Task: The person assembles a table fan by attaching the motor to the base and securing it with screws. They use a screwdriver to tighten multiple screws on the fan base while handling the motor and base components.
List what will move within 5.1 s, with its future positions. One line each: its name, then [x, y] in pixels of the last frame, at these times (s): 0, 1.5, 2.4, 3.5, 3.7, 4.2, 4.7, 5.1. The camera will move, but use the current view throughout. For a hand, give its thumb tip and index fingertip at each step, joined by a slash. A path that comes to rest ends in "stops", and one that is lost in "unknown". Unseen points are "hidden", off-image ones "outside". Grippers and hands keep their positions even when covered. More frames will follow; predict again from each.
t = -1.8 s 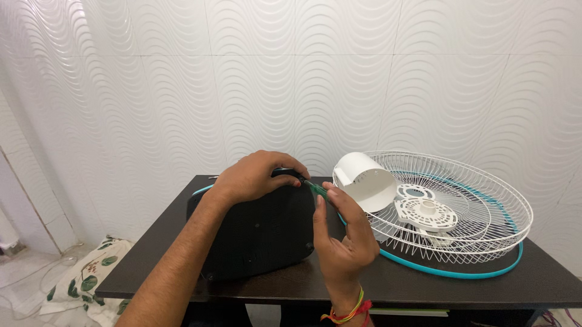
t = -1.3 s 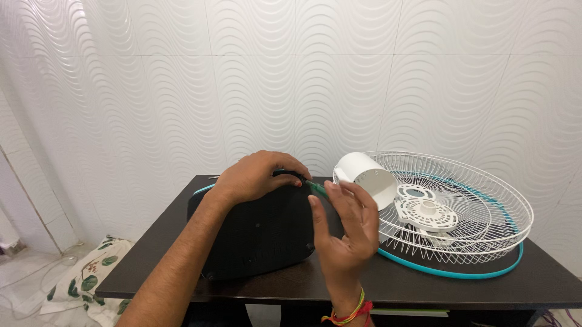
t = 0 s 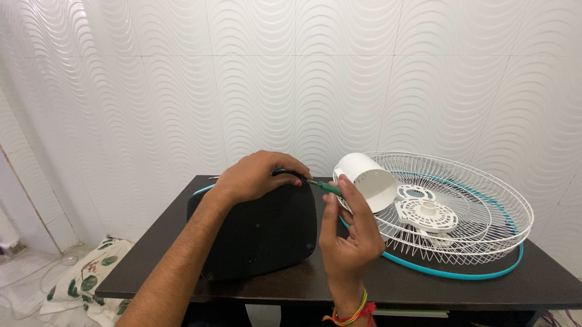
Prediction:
green-handled screwdriver: [328, 188] [331, 188] [383, 198] [401, 212] [403, 212] [405, 213] [374, 226] [355, 216]
black rubber foot with screw: [304, 180] [308, 183] [356, 217] hidden hidden hidden [364, 259] [364, 259]
left hand: [301, 185]/[307, 177] [305, 188]/[310, 184] [351, 228]/[356, 215] [361, 266]/[363, 260] [365, 267]/[370, 258] [371, 262]/[372, 239] [319, 271]/[322, 258] [255, 267]/[244, 244]
right hand: [331, 197]/[340, 180] [335, 197]/[345, 185] [400, 190]/[410, 177] [419, 200]/[427, 189] [420, 199]/[428, 188] [424, 202]/[433, 190] [387, 202]/[388, 200] [379, 207]/[380, 210]

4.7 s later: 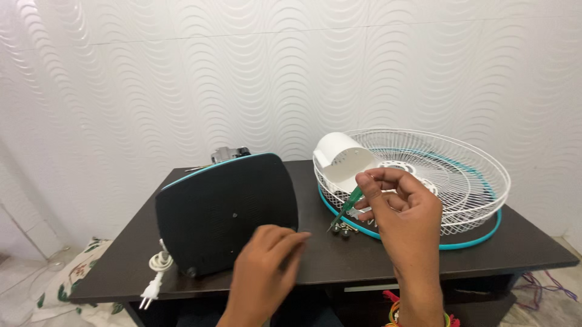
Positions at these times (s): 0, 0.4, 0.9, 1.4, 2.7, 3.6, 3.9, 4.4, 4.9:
green-handled screwdriver: [350, 203] [333, 194] [327, 252] [321, 253] [315, 256] [314, 255] [315, 251] [311, 248] [319, 235]
black fan base with motor and cord: [231, 214] [231, 214] [230, 213] [225, 212] [229, 213] [227, 211] [228, 216] [215, 201] [226, 204]
left hand: [301, 252]/[303, 239] [236, 254]/[222, 233] [291, 247]/[293, 227] [289, 238]/[287, 228] [291, 247]/[292, 228] [291, 260]/[304, 211] [293, 212]/[294, 141] [230, 145]/[207, 148] [190, 152]/[197, 162]
right hand: [361, 177]/[364, 175] [355, 183]/[357, 186] [337, 269]/[341, 254] [330, 267]/[335, 250] [320, 271]/[327, 258] [320, 274]/[327, 272] [324, 268]/[331, 263] [323, 261]/[330, 256] [334, 243]/[341, 234]

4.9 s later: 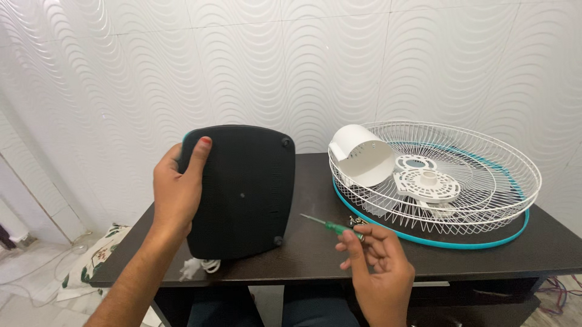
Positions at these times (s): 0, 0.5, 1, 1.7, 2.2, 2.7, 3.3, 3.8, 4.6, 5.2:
green-handled screwdriver: [334, 227] [341, 178] [328, 142] [321, 155] [319, 155] [318, 155] [318, 155] [318, 151] [312, 147] [322, 148]
left hand: [206, 141]/[212, 151] [247, 119]/[230, 96] [287, 158]/[303, 137] [288, 161]/[307, 146] [290, 159]/[305, 149] [292, 158]/[306, 151] [293, 156]/[304, 150] [301, 150]/[304, 150] [301, 131]/[298, 140] [298, 130]/[295, 140]
right hand: [349, 236]/[356, 226] [361, 183]/[364, 170] [338, 149]/[343, 136] [330, 165]/[334, 156] [326, 167]/[329, 157] [325, 167]/[330, 158] [325, 168]/[328, 157] [325, 162]/[331, 148] [323, 153]/[329, 151] [337, 151]/[341, 152]

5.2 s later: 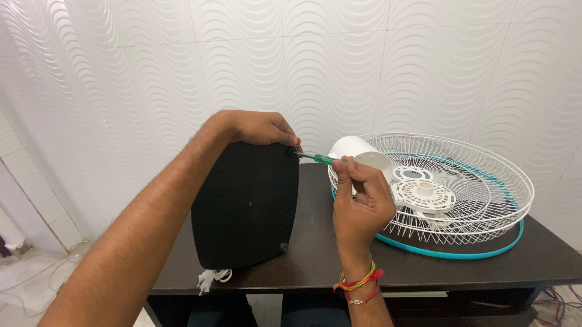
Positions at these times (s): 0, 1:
green-handled screwdriver: [323, 159] [308, 158]
right hand: [337, 162]/[341, 163] [312, 167]/[314, 166]

